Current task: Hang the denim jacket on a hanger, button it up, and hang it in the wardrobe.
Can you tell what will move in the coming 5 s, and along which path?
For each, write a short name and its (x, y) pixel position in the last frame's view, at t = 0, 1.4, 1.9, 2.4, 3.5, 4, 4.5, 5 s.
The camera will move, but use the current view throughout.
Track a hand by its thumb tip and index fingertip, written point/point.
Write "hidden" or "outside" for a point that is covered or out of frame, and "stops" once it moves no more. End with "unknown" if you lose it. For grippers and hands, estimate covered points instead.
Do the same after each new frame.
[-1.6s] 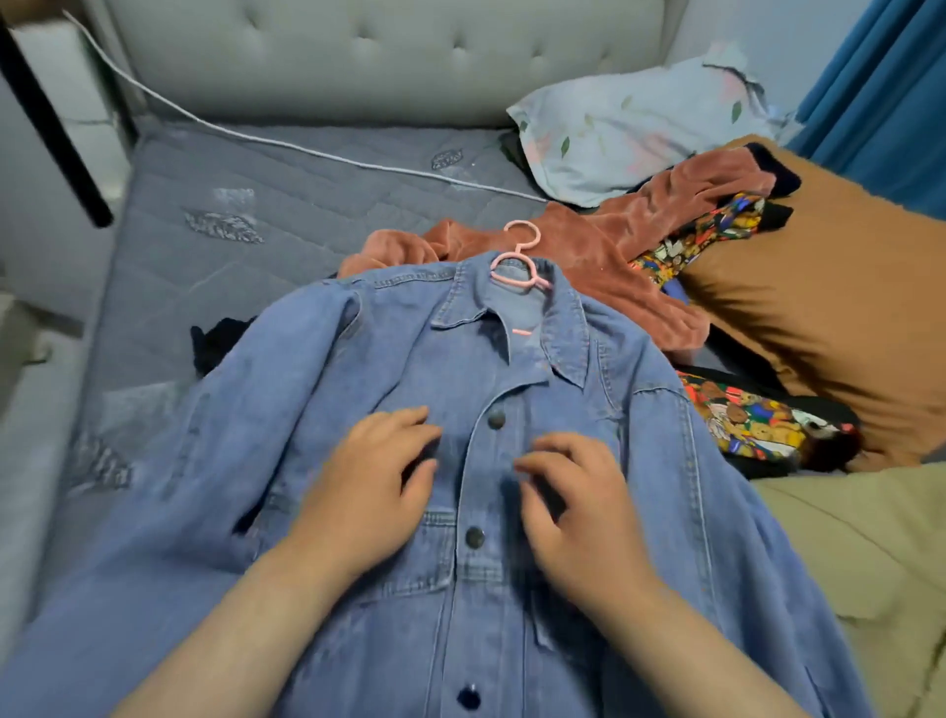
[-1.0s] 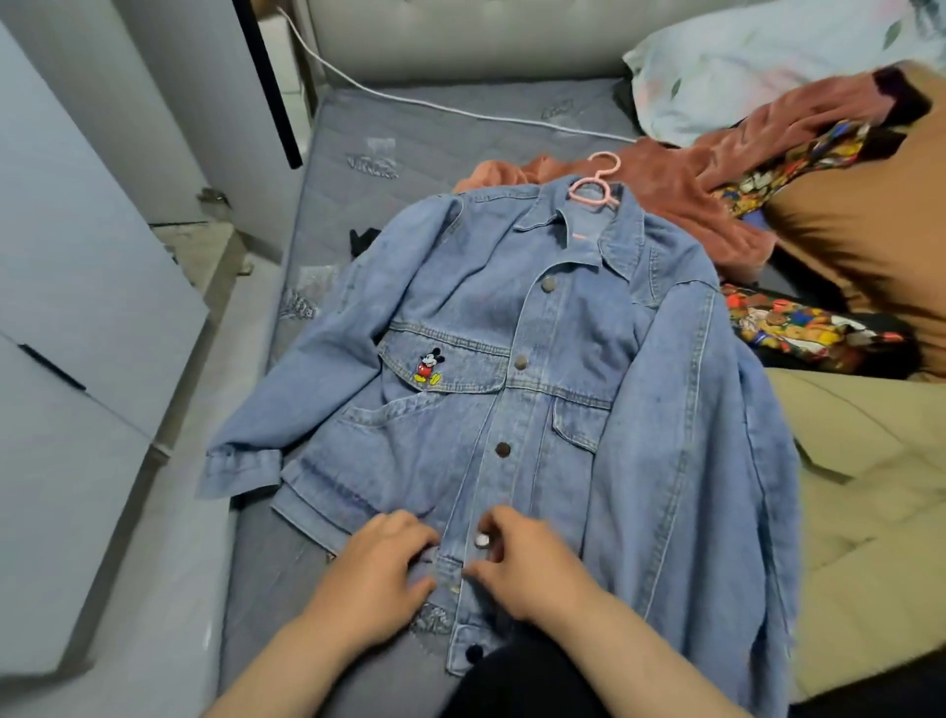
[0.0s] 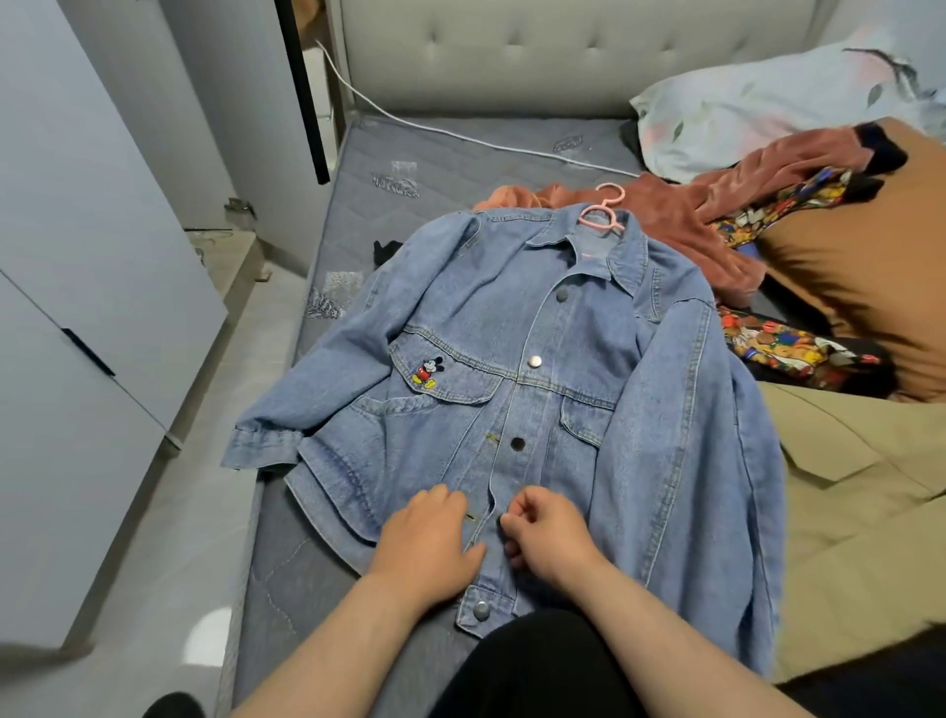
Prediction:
left hand: (486, 542)/(459, 518) (486, 532)/(486, 539) (493, 518)/(496, 524) (498, 516)/(500, 513) (498, 510)/(491, 514) (503, 507)/(499, 500) (511, 453)/(507, 446) (533, 465)/(509, 442)
right hand: (506, 519)/(511, 524) (492, 524)/(510, 519) (505, 516)/(509, 505) (510, 531)/(507, 506) (522, 507)/(518, 508) (527, 450)/(531, 454) (548, 464)/(539, 453) (550, 451)/(548, 457)

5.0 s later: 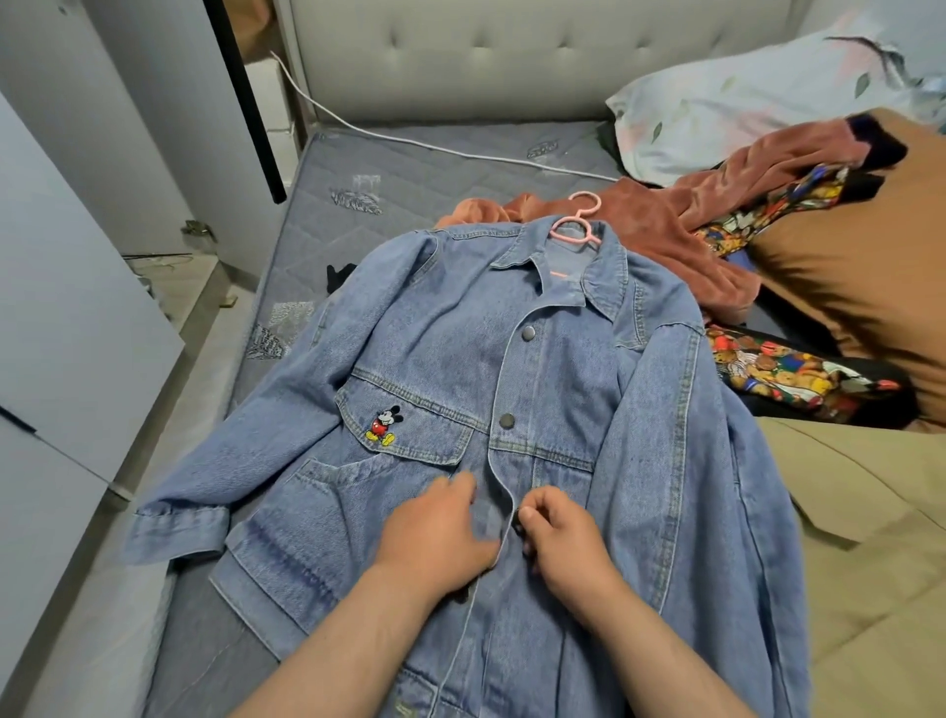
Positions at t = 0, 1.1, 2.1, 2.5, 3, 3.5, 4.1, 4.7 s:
left hand: (500, 533)/(472, 505) (478, 523)/(486, 525) (486, 508)/(481, 508) (476, 513)/(476, 500) (479, 514)/(469, 510) (487, 507)/(489, 513) (511, 520)/(484, 509) (480, 511)/(459, 523)
right hand: (522, 510)/(519, 521) (495, 522)/(492, 515) (502, 517)/(511, 505) (498, 515)/(508, 501) (499, 520)/(510, 501) (486, 501)/(498, 491) (481, 505)/(507, 494) (493, 518)/(492, 505)

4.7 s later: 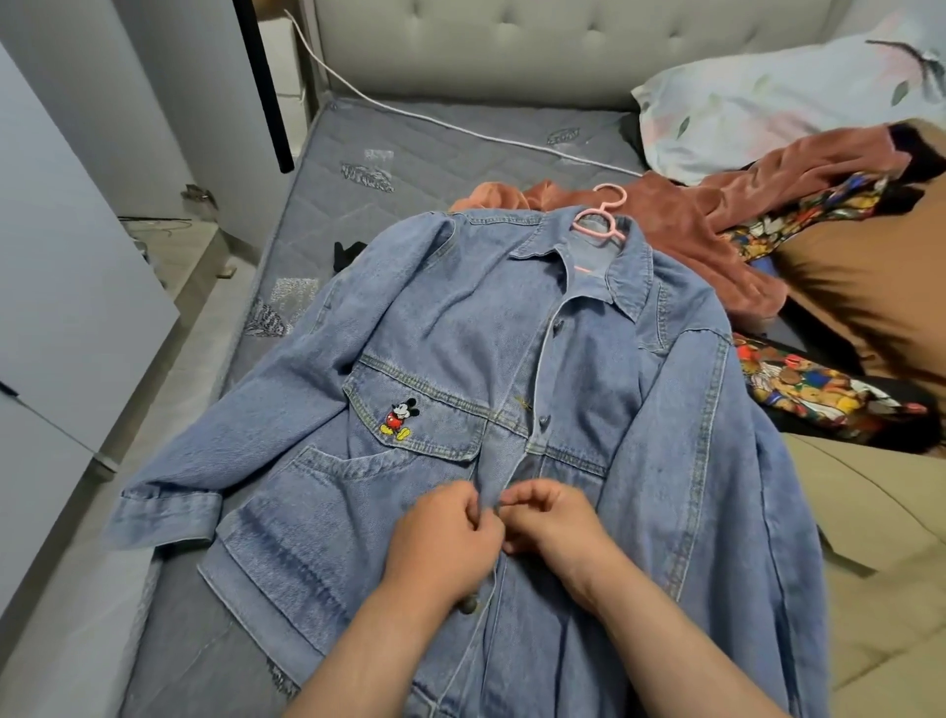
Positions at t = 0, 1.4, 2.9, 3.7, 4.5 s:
left hand: (487, 514)/(464, 525) (492, 514)/(495, 527) (491, 510)/(495, 499) (485, 519)/(493, 499) (496, 509)/(510, 501)
right hand: (499, 521)/(499, 508) (506, 512)/(503, 510) (501, 514)/(519, 506) (495, 507)/(503, 514) (502, 496)/(527, 506)

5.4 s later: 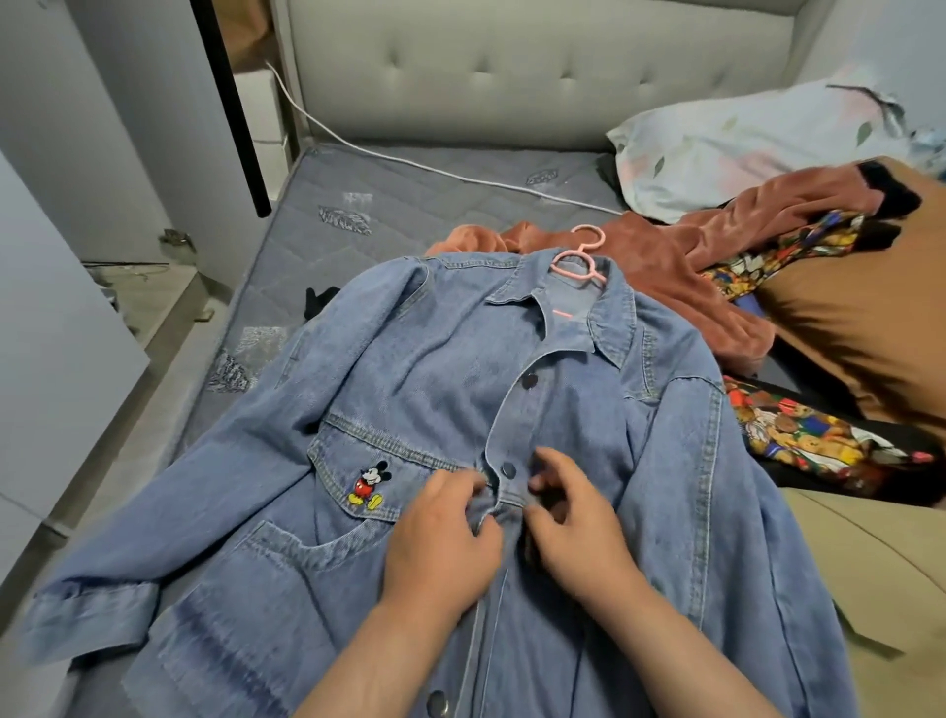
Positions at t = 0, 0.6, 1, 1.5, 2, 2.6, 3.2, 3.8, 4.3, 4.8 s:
blue denim jacket: (500, 511) (494, 510) (499, 496) (498, 482) (507, 484) stops
left hand: (489, 517)/(490, 486) (438, 511)/(467, 503) (486, 479)/(494, 469) (492, 467)/(493, 465) (498, 466)/(503, 460) (508, 463)/(522, 470) (519, 472)/(518, 470) (521, 478)/(531, 471) (519, 474)/(524, 468) (510, 464)/(512, 467)
right hand: (523, 502)/(518, 458) (548, 480)/(552, 488) (502, 457)/(501, 465) (506, 471)/(508, 468) (513, 463)/(518, 456) (512, 471)/(519, 464) (526, 454)/(529, 465) (516, 474)/(528, 457) (516, 475)/(532, 460) (514, 461)/(526, 452)

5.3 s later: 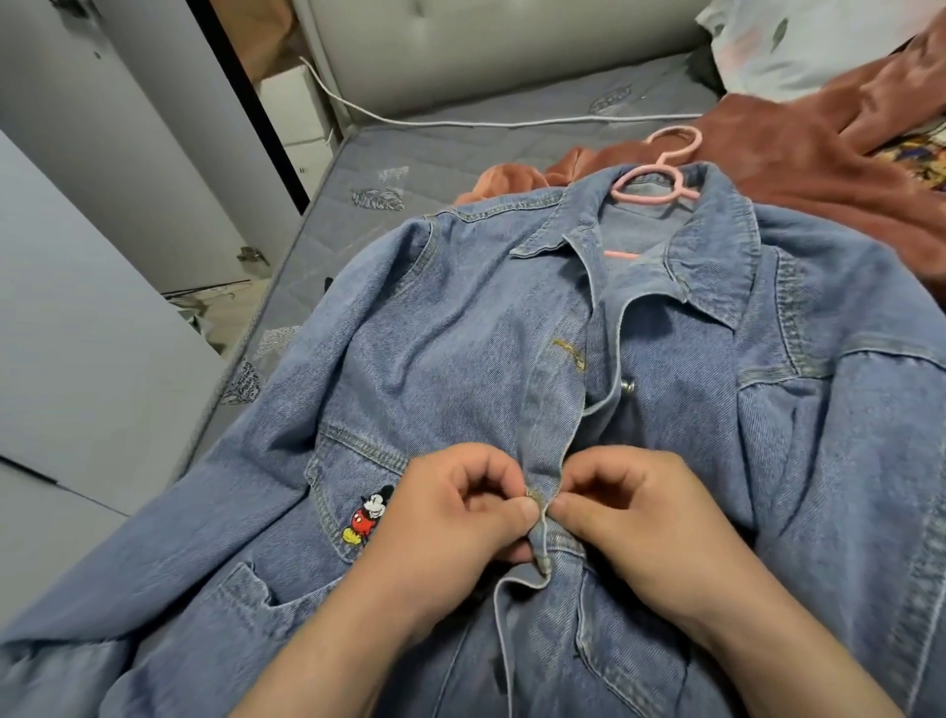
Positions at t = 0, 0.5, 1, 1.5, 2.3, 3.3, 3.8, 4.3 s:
blue denim jacket: (538, 536) (539, 537) (540, 537) (536, 540) (547, 536) (570, 481) (573, 486) (583, 486)
left hand: (537, 510)/(537, 503) (553, 517)/(573, 482) (545, 505)/(557, 498) (531, 482)/(539, 481) (558, 531)/(570, 494) (580, 381)/(592, 335) (577, 355)/(605, 347) (629, 392)/(657, 372)
right hand: (532, 504)/(537, 499) (532, 494)/(584, 496) (544, 494)/(540, 503) (540, 496)/(537, 481) (533, 494)/(544, 493) (622, 401)/(642, 393) (621, 399)/(650, 379) (625, 401)/(642, 392)

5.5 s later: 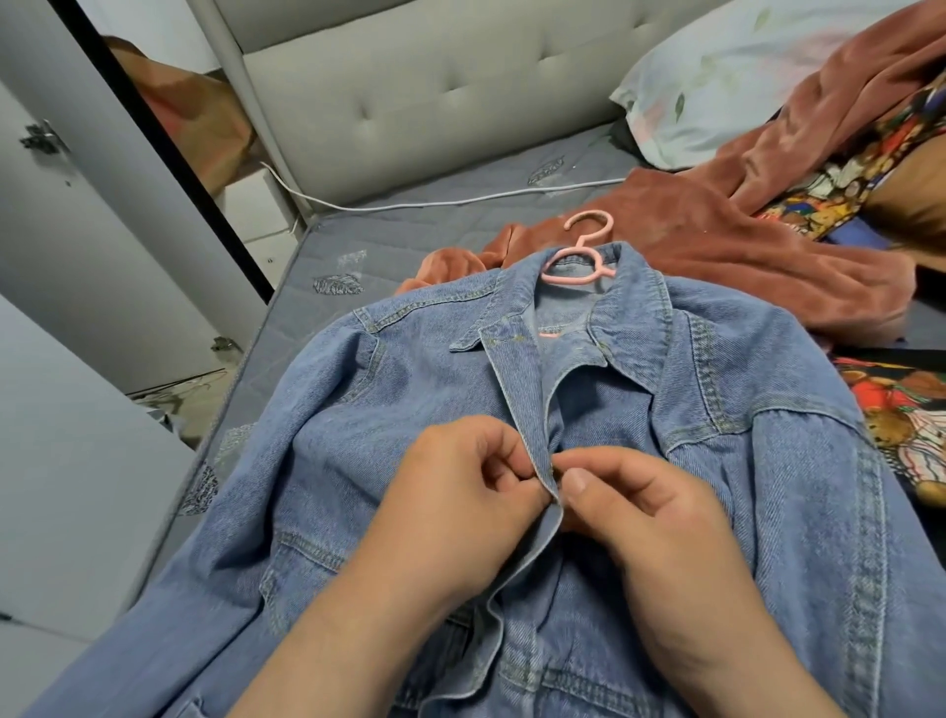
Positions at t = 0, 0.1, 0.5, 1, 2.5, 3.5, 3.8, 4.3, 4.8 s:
blue denim jacket: (506, 592) (505, 593) (507, 596) (508, 602) (498, 569) (510, 455) (519, 455) stops
left hand: (548, 482)/(532, 485) (555, 478)/(545, 466) (561, 493)/(560, 479) (562, 475)/(561, 482) (557, 405)/(551, 415) (540, 338)/(551, 327) (557, 349)/(572, 342) (553, 359)/(561, 347) (558, 369)/(587, 352)
right hand: (539, 479)/(542, 453) (532, 491)/(542, 460) (557, 473)/(557, 478) (559, 486)/(575, 457) (557, 492)/(537, 483) (576, 372)/(565, 356) (576, 377)/(567, 344) (590, 370)/(563, 361) (579, 395)/(588, 381)

